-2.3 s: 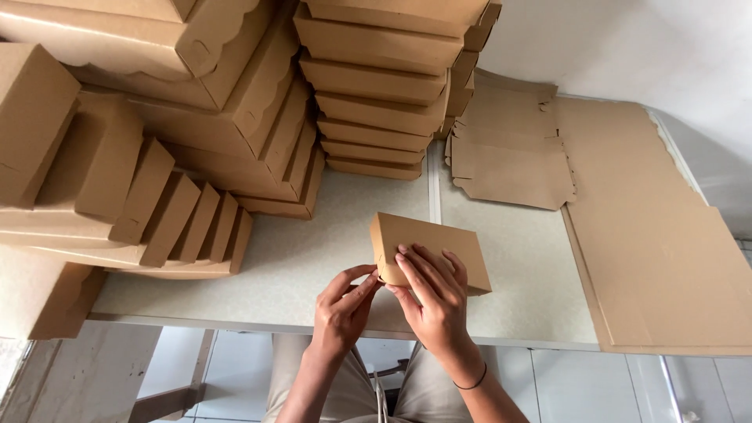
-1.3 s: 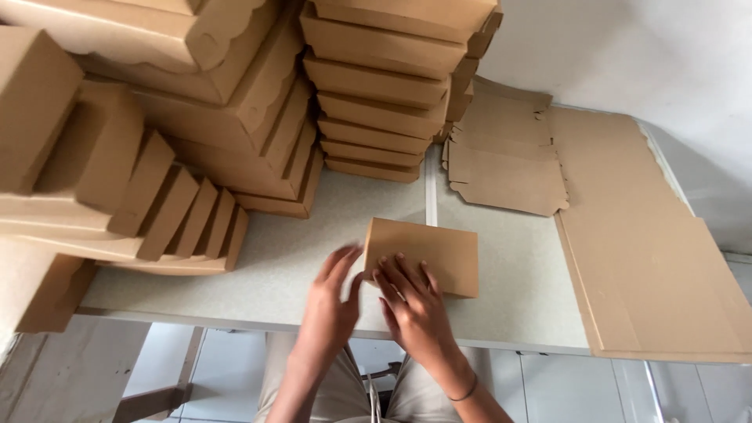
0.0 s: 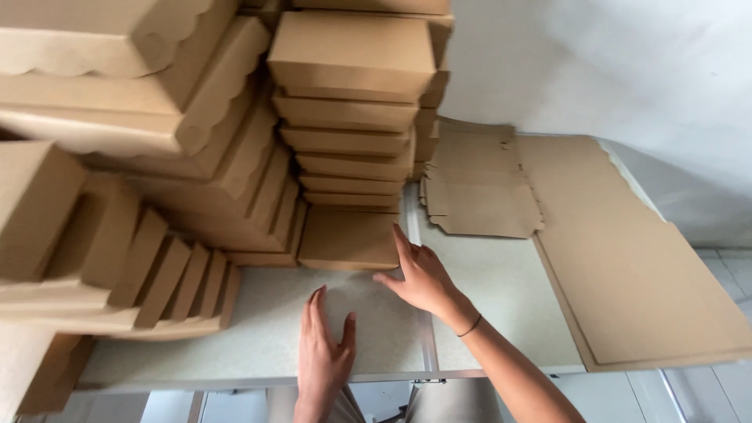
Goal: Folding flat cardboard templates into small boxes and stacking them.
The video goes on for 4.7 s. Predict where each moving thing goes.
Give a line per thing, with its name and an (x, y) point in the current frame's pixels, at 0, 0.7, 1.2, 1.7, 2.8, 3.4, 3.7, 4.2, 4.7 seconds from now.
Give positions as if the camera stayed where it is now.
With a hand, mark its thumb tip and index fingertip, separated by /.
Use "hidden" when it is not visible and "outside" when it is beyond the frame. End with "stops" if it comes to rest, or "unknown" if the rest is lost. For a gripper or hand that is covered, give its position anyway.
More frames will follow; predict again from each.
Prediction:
small closed cardboard box: (349, 239) (376, 238) stops
foldable cardboard box template: (479, 182) (480, 168) (579, 137) (450, 301) (511, 294) (515, 265) (526, 233) (515, 253) (515, 261)
left hand: (351, 317)/(322, 290) (349, 317)/(324, 290) (351, 316)/(326, 291) (376, 330)/(383, 318) (429, 343)/(437, 322) (463, 321)/(460, 320) (471, 315)/(469, 322) (481, 314)/(483, 326) (478, 313)/(483, 324)
right hand: (379, 276)/(396, 224) (507, 208)/(506, 209) (590, 211)/(592, 202) (395, 377)/(391, 337) (467, 337)/(470, 337) (482, 337)/(488, 328) (469, 328)/(479, 308) (468, 345)/(481, 333) (489, 344)/(491, 341)

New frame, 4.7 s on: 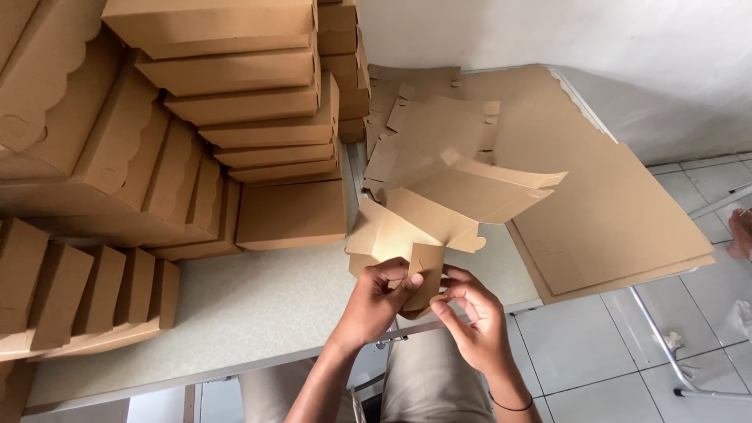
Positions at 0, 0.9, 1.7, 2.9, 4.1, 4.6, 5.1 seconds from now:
foldable cardboard box template: (437, 220) (435, 228) (431, 222) (368, 243) (367, 255) stops
left hand: (419, 279)/(426, 289) (424, 293)/(428, 290) (433, 284)/(434, 279) (431, 331)/(438, 310) (412, 281)/(419, 273) (419, 280)/(423, 274) (419, 281)/(425, 278)
right hand: (433, 309)/(436, 305) (429, 311)/(437, 315) (432, 300)/(439, 296) (495, 231)/(461, 214) (453, 289)/(463, 257) (446, 288)/(454, 257) (438, 283)/(456, 267)

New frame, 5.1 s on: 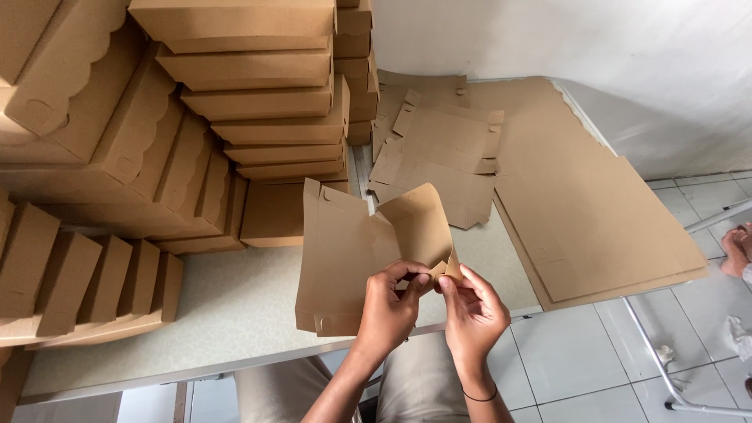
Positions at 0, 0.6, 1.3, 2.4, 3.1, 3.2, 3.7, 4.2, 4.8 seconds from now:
foldable cardboard box template: (376, 253) (375, 252) (379, 253) (383, 233) (369, 234) (365, 233) (367, 240) (371, 315) (448, 319)
left hand: (424, 280)/(430, 277) (423, 277)/(428, 272) (426, 278)/(432, 274) (405, 273)/(416, 262) (401, 285)/(410, 274) (400, 288)/(405, 281) (412, 291)/(422, 277) (426, 290)/(417, 283) (330, 320)/(368, 306)
right hand: (442, 282)/(460, 267) (441, 283)/(451, 268) (439, 277)/(453, 272) (420, 291)/(432, 294) (420, 285)/(423, 279) (422, 288)/(426, 279) (432, 282)/(435, 272) (451, 342)/(421, 264) (464, 289)/(454, 260)

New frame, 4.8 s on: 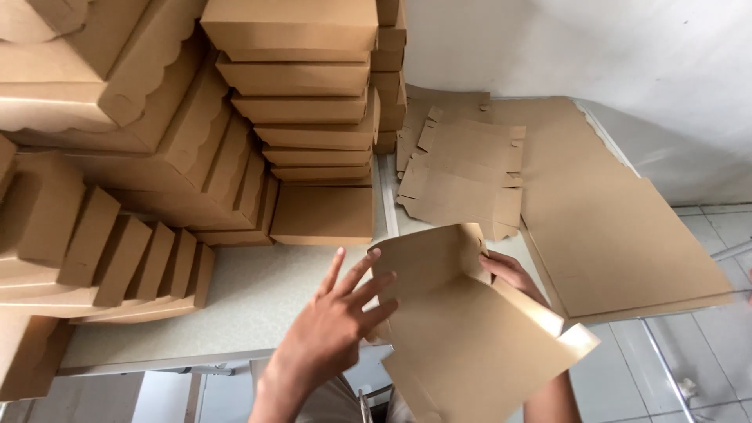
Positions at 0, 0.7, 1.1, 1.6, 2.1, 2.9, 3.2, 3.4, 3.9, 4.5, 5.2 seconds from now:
foldable cardboard box template: (470, 323) (401, 239) (419, 245) (424, 238) (418, 241) (422, 241) (420, 242) (419, 239) (438, 244) (433, 168) (429, 168)
left hand: (359, 313)/(394, 303) (401, 306)/(409, 294) (419, 302)/(428, 296) (428, 289)/(436, 286) (425, 276)/(431, 268) (431, 276)/(436, 273) (429, 284)/(433, 281) (445, 290)/(447, 288) (446, 312)/(459, 307) (408, 172)/(426, 166) (404, 197)/(409, 194)
right hand: (488, 295)/(479, 267) (437, 324)/(450, 287) (437, 313)/(437, 296) (444, 302)/(435, 283) (451, 287)/(442, 282) (443, 280)/(441, 286) (446, 296)/(443, 283) (448, 297)/(449, 282) (483, 279)/(496, 273) (451, 186)/(447, 192) (424, 196)/(424, 202)

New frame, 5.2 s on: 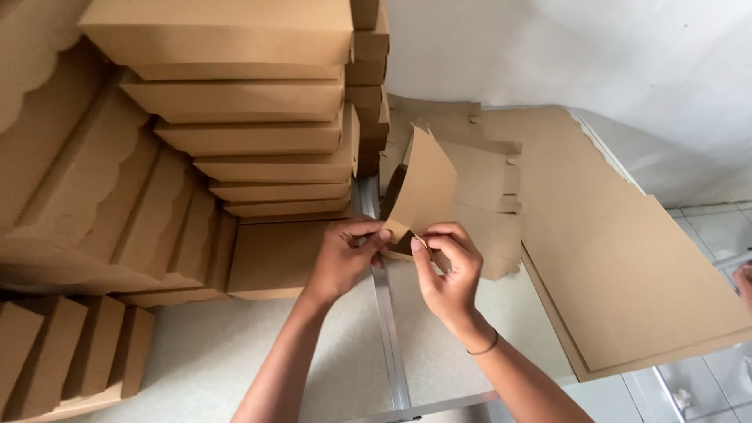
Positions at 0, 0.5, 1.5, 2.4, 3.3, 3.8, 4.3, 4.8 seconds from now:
foldable cardboard box template: (418, 200) (416, 195) (400, 211) (392, 219) (391, 222) (394, 221) (407, 244) (433, 267)
left hand: (388, 234)/(394, 230) (407, 238)/(411, 237) (421, 254)/(424, 253) (422, 257)/(426, 259) (412, 252)/(416, 250) (411, 246)/(421, 251) (451, 280)/(456, 292) (497, 270)/(505, 273)
right hand: (415, 238)/(415, 247) (424, 245)/(417, 242) (429, 250)/(435, 267) (431, 250)/(436, 268) (417, 256)/(424, 262) (422, 255)/(432, 260) (437, 278)/(474, 266) (515, 269)/(535, 271)

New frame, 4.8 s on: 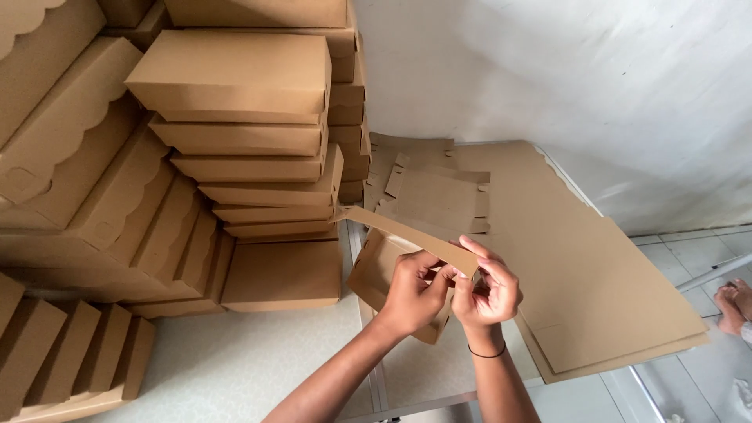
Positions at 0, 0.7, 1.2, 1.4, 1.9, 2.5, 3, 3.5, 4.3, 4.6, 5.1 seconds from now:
foldable cardboard box template: (402, 264) (434, 272) (418, 243) (412, 233) (408, 235) (412, 233) (413, 235) stops
left hand: (454, 266)/(461, 268) (415, 294)/(419, 289) (352, 229)/(354, 222) (358, 232)/(358, 225) (364, 237)/(358, 226) (360, 235)/(354, 227) (364, 238)/(359, 231) (371, 240)/(365, 231) (372, 240)/(367, 234) (383, 243)/(362, 228) (369, 243)/(366, 228)
right hand: (466, 262)/(480, 262) (505, 226)/(515, 195) (458, 193)/(478, 157) (389, 232)/(387, 235) (373, 238)/(373, 236) (368, 241)/(369, 238) (372, 239)/(373, 242) (371, 244)/(376, 241) (377, 237)/(376, 244) (375, 239)/(367, 246) (372, 233)/(363, 238)

